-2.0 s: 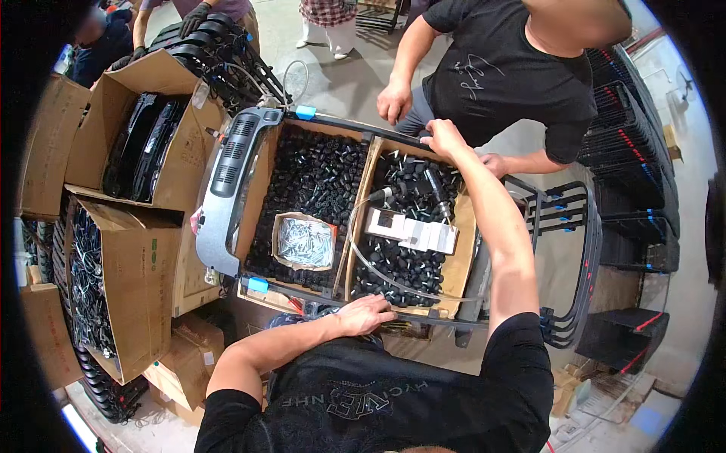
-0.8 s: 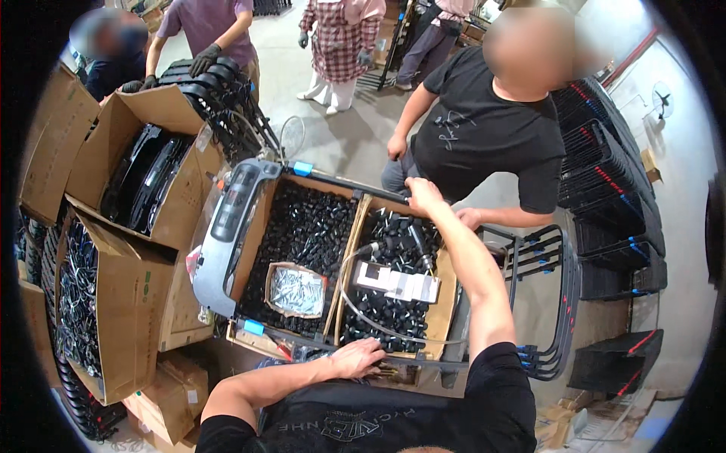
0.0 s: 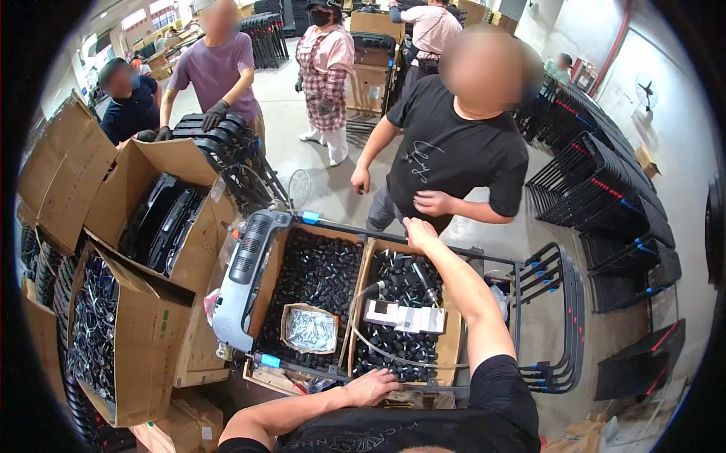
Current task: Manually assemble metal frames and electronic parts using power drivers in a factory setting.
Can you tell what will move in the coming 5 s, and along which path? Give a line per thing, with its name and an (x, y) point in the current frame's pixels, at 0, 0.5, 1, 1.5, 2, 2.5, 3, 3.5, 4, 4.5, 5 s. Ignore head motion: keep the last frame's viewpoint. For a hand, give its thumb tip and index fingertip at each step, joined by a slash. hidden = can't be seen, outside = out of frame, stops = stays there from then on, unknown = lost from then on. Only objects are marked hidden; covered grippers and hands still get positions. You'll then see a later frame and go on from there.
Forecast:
left hand: (384, 395)/(401, 384) (390, 396)/(402, 388) (390, 399)/(400, 393) (389, 395)/(402, 382) (382, 395)/(396, 383) (375, 379)/(377, 364) (388, 387)/(392, 370) (394, 402)/(402, 393) (387, 385)/(388, 375) (367, 357)/(361, 345) (322, 350)/(321, 343)
right hand: (407, 236)/(410, 224) (408, 232)/(411, 221) (409, 236)/(410, 223) (417, 244)/(420, 230) (416, 230)/(416, 224) (424, 249)/(423, 246) (415, 236)/(415, 229) (421, 237)/(422, 231) (417, 224)/(419, 217) (434, 249)/(434, 244) (420, 241)/(419, 235)

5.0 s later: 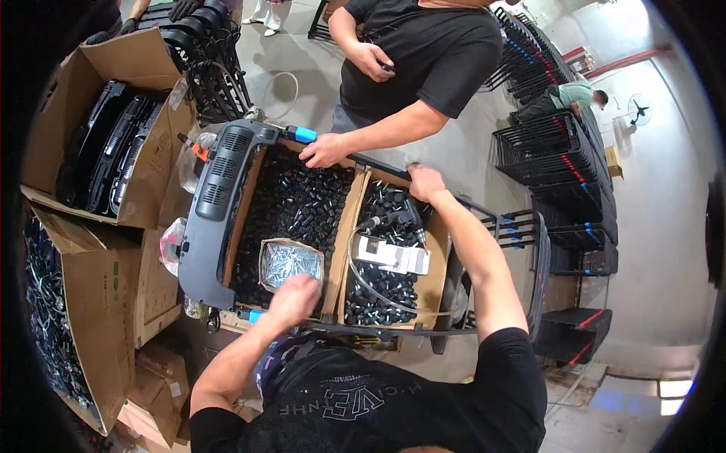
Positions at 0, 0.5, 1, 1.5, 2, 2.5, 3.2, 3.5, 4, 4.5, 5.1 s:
left hand: (315, 297)/(315, 288) (282, 294)/(274, 289) (282, 294)/(274, 292) (281, 292)/(278, 289) stops
right hand: (421, 179)/(419, 172) (406, 174)/(409, 170) (367, 322)/(369, 309) (387, 336)/(400, 318) (394, 337)/(400, 337) (382, 354)/(384, 350) (360, 402)/(366, 404) (416, 316)/(429, 306) (371, 368)/(376, 366) (378, 335)/(390, 328) (378, 326)/(390, 329)

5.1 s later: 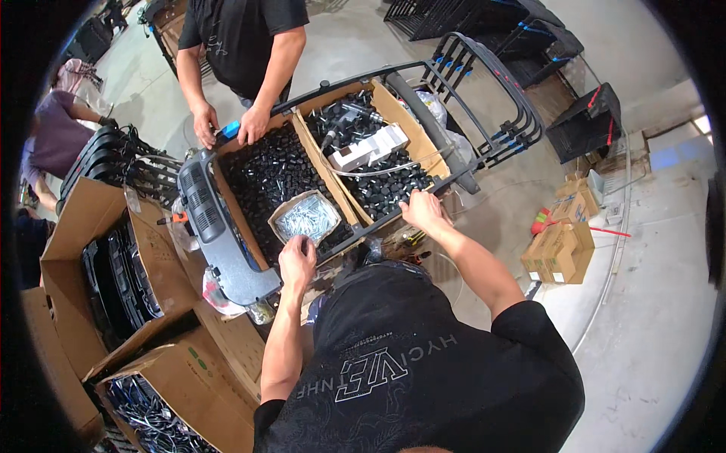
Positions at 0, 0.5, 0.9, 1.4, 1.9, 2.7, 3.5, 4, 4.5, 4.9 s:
black knob with threaded stud: hidden hidden hidden hidden (452, 162) (429, 65) hidden hidden hidden hidden
left hand: (309, 241)/(306, 241) (312, 243)/(309, 242) (309, 241)/(305, 242) (326, 239)/(321, 233) (373, 198)/(367, 184) (379, 198)/(371, 195) (384, 196)/(373, 198) (385, 199)/(372, 201) (387, 197)/(376, 201) (389, 192)/(378, 196)
right hand: (403, 205)/(416, 201) (398, 201)/(410, 202) (417, 177)/(420, 176) (403, 187)/(402, 187) (450, 169)/(447, 159) (429, 67)/(428, 60) (416, 62)/(419, 58) (418, 62)/(420, 58) (424, 65)/(423, 61) (424, 60)/(423, 58)

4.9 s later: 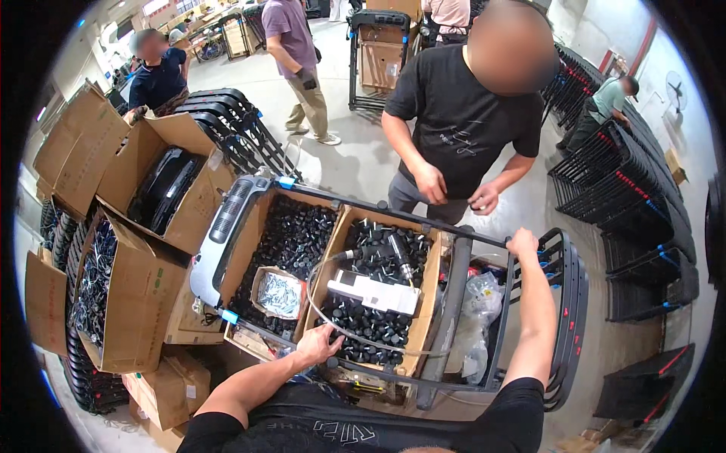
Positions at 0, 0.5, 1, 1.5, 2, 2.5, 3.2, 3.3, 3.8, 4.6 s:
right hand: (514, 244)/(517, 241) (507, 242)/(509, 234) (510, 250)/(514, 244) (499, 243)/(507, 236) (503, 232)/(510, 225) (506, 253)/(511, 248) (509, 272)/(515, 268) (511, 275)/(517, 272) (494, 256)/(500, 252) (487, 250)/(494, 248)

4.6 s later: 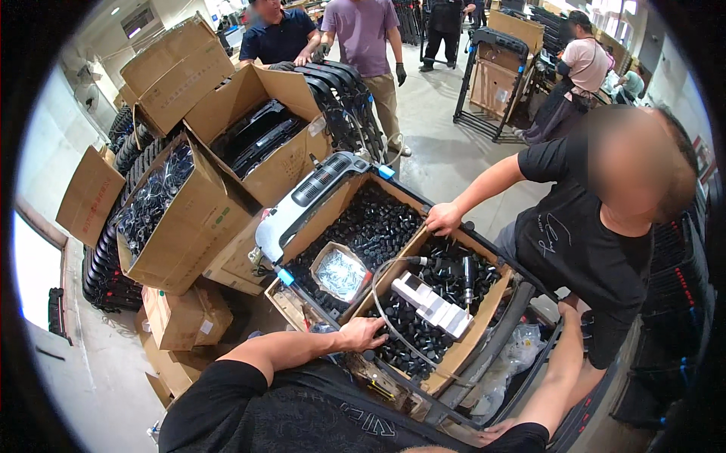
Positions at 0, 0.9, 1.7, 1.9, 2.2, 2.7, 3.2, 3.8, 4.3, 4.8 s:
black knob with threaded stud: hidden (412, 317) (363, 358) (392, 397) (432, 432) (447, 400) (433, 362) (434, 363) hidden hidden
left hand: (386, 339)/(384, 325) (390, 328)/(386, 325) (364, 344)/(364, 340) (355, 326)/(358, 316) (348, 337)/(351, 328) (344, 334)/(349, 324) (337, 331)/(337, 318) (333, 297)/(331, 289) stops
right hand: (543, 304)/(550, 304) (417, 322)/(415, 310) (356, 362)/(373, 361) (383, 396)/(398, 396) (426, 430)/(437, 432) (458, 398)/(457, 397) (432, 358)/(436, 361) (433, 359)/(440, 366) (424, 359)/(432, 363) (415, 363)/(423, 364)

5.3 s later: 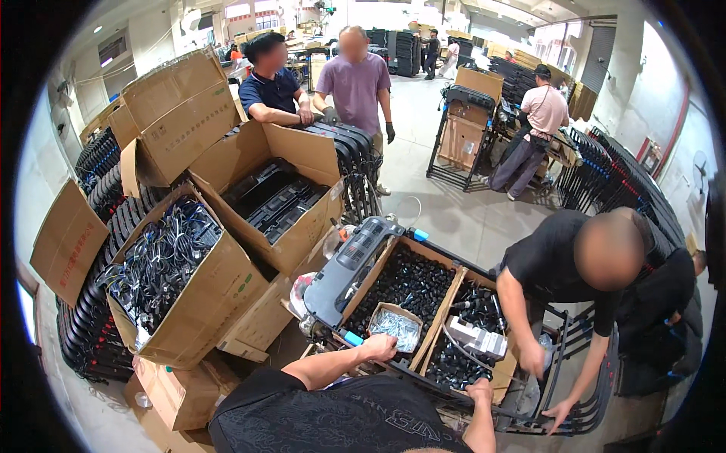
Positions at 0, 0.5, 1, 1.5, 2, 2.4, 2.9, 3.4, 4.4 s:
right hand: (468, 387)/(475, 387) (470, 387)/(477, 385) (468, 388)/(476, 386) (479, 380)/(486, 377) (483, 380)/(488, 378) (482, 379)/(486, 379) (483, 377)/(487, 378) (479, 374)/(482, 378) (480, 358)/(485, 354)

